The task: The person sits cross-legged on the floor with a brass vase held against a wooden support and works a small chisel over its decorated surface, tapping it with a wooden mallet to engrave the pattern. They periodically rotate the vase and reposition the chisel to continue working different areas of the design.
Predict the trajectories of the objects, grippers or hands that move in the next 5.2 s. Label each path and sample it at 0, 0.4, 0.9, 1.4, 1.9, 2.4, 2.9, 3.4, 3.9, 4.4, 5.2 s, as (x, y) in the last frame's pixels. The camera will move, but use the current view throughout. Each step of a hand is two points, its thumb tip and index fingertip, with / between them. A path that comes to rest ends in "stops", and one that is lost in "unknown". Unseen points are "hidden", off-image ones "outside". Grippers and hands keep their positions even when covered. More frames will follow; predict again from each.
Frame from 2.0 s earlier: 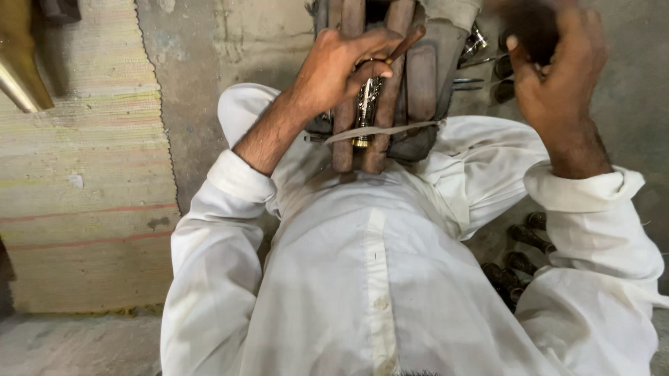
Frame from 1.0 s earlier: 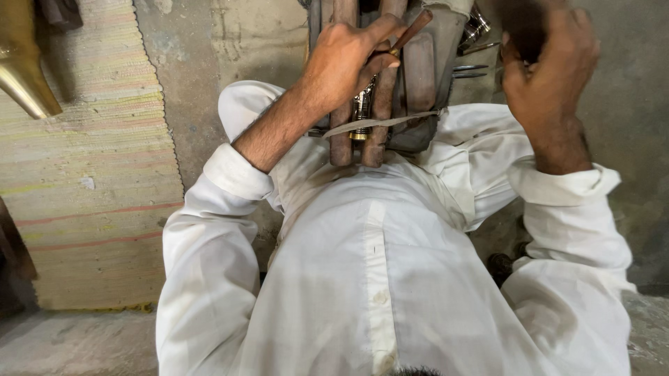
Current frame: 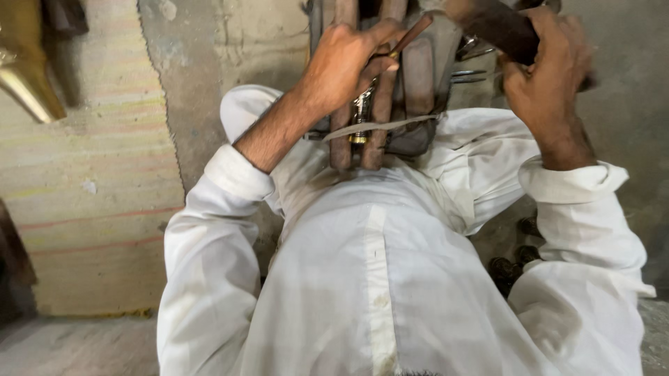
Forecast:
small wooden-handled chisel: (403, 42) (406, 45) (406, 44) (408, 45) (408, 51) (397, 48) (345, 38) (316, 70) (385, 52) (395, 64) (395, 61)
dark flat wooden mallet: (512, 37) (522, 39) (516, 39) (531, 35) (542, 35) (498, 44) (499, 53) (398, 40) (444, 62) (494, 47) (494, 48)
left hand: (398, 63)/(402, 30) (398, 63)/(402, 30) (401, 65)/(408, 32) (398, 66)/(408, 29) (399, 68)/(410, 34) (391, 69)/(394, 41) (357, 51)/(344, 26) (331, 89)/(321, 66) (383, 75)/(386, 40) (388, 87)/(392, 54) (389, 82)/(394, 50)
right hand: (510, 51)/(519, 26) (513, 54)/(514, 31) (513, 52)/(522, 28) (511, 53)/(529, 24) (511, 58)/(532, 29) (476, 74)/(499, 52) (477, 45)/(485, 32) (354, 66)/(367, 36) (409, 43)/(410, 15) (464, 72)/(480, 53) (498, 64)/(507, 40)

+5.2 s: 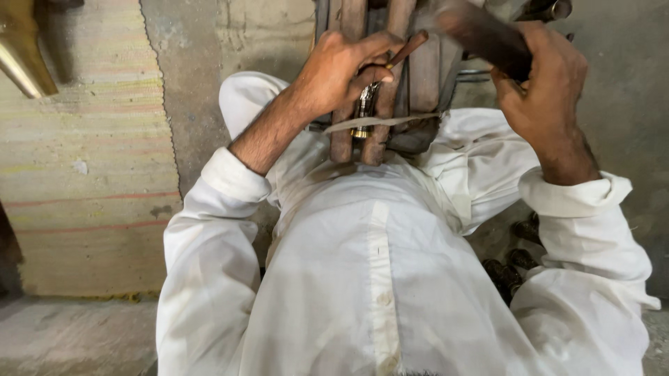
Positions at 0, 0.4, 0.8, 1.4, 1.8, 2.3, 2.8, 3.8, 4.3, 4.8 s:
small wooden-handled chisel: (399, 55) (404, 57) (400, 53) (398, 54) (400, 53) (402, 59) (367, 29) (372, 31) (378, 38) (386, 40)
dark flat wooden mallet: (500, 48) (509, 51) (537, 42) (529, 33) (523, 37) (524, 41) (498, 63) (497, 1) (497, 6) (500, 6)
left hand: (392, 77)/(399, 44) (397, 78)/(405, 45) (395, 76)/(399, 40) (392, 74)/(397, 38) (393, 74)/(400, 39) (396, 75)/(406, 42) (372, 51)/(364, 17) (374, 56)/(362, 21) (379, 56)/(369, 22) (386, 60)/(377, 26)
right hand: (502, 65)/(513, 41) (510, 72)/(522, 40) (511, 65)/(529, 43) (512, 59)/(525, 39) (514, 54)/(527, 32) (525, 70)/(532, 51) (486, 91)/(500, 68) (495, 17)/(505, 8) (479, 18)/(493, 3) unknown

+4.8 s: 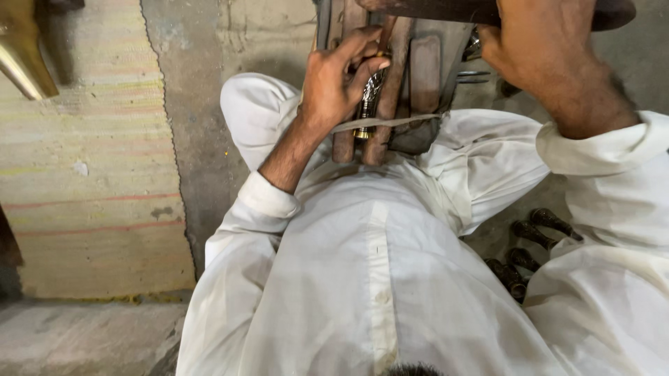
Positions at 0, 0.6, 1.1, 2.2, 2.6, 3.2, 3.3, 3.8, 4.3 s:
small wooden-handled chisel: (384, 42) (387, 43) (389, 43) (329, 65) (328, 57) (326, 83) (328, 87) (324, 98) (337, 77)
dark flat wooden mallet: (497, 7) (501, 7) (499, 8) (434, 93) (435, 87) (428, 106) (434, 101) (412, 68) (404, 60)
engraved black and brass vase: (370, 91) (370, 91) (370, 91) (370, 91) (370, 91) (370, 91) (370, 91) (375, 105) (374, 104)
left hand: (384, 61)/(375, 28) (388, 63)/(383, 27) (387, 67)/(383, 31) (346, 77)/(333, 56) (345, 68)/(332, 46) (341, 90)/(330, 72) (343, 96)/(333, 78) (337, 112)/(331, 94) (349, 95)/(344, 69)

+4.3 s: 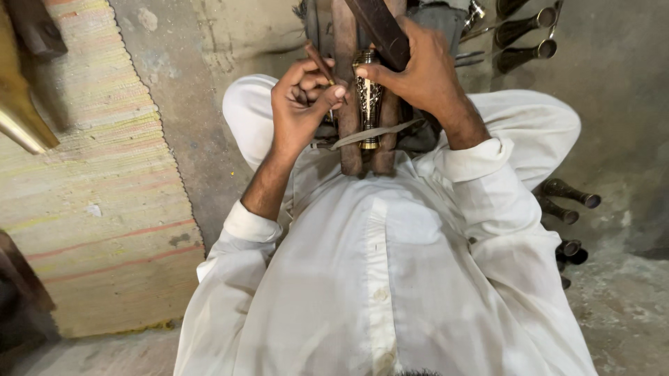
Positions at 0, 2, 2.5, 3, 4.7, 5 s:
small wooden-handled chisel: (325, 71) (367, 40) (368, 41) (357, 46) (371, 46) (372, 49)
dark flat wooden mallet: (391, 44) hidden hidden outside outside outside
left hand: (340, 87)/(331, 62) (369, 62)/(358, 32) (374, 62)/(362, 29) (369, 58)/(354, 29) (371, 66)/(366, 35) (369, 66)/(367, 35)

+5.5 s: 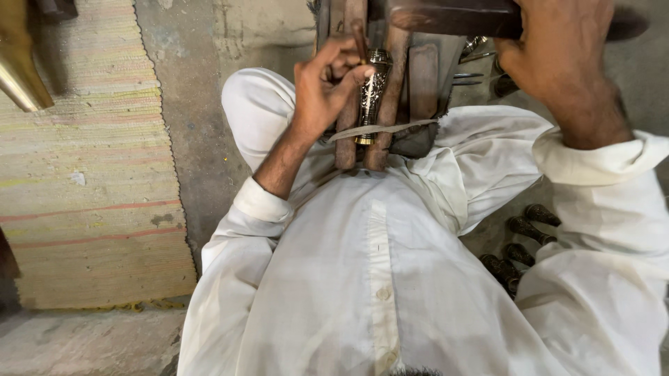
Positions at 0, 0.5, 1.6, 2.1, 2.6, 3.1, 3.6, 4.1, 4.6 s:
small wooden-handled chisel: (362, 50) (408, 72) (403, 70) (405, 72) (392, 53) (312, 34) (394, 71) (402, 86) (406, 88)
dark flat wooden mallet: (510, 20) (464, 78) (474, 84) (494, 84) (475, 91) (372, 38) (444, 83) (460, 122) (463, 124)
left hand: (370, 65)/(362, 38) (393, 89)/(411, 61) (391, 86)/(408, 57) (392, 87)/(408, 64) (383, 71)/(390, 42) (323, 54)/(318, 29) (382, 92)/(396, 59) (387, 102)/(403, 75) (393, 100)/(407, 77)
right hand: (503, 34)/(508, 13) (442, 106)/(454, 87) (468, 95)/(487, 78) (475, 107)/(490, 86) (459, 105)/(476, 86) (347, 64)/(374, 53) (421, 83)/(422, 62) (440, 138)/(464, 115) (460, 141)/(484, 110)

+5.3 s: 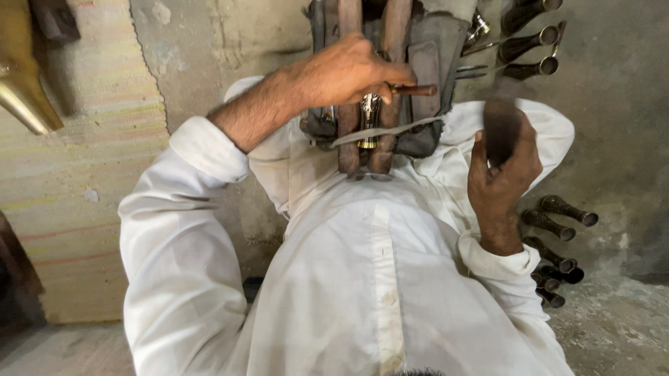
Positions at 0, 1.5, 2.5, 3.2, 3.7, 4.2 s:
small wooden-handled chisel: (407, 90) (391, 34) (393, 29) (388, 27) (388, 29) (381, 31)
dark flat wooden mallet: (501, 127) (448, 102) (511, 18) (534, 1) (525, 5) outside
left hand: (395, 99)/(411, 77) (390, 57)/(390, 22) (390, 50)/(389, 16) (388, 47)/(383, 16) (387, 51)/(385, 18) (377, 49)/(380, 17)
right hand: (477, 142)/(496, 108) (434, 118)/(430, 98) (506, 44)/(518, 9) (514, 31)/outside (530, 29)/outside (534, 19)/outside

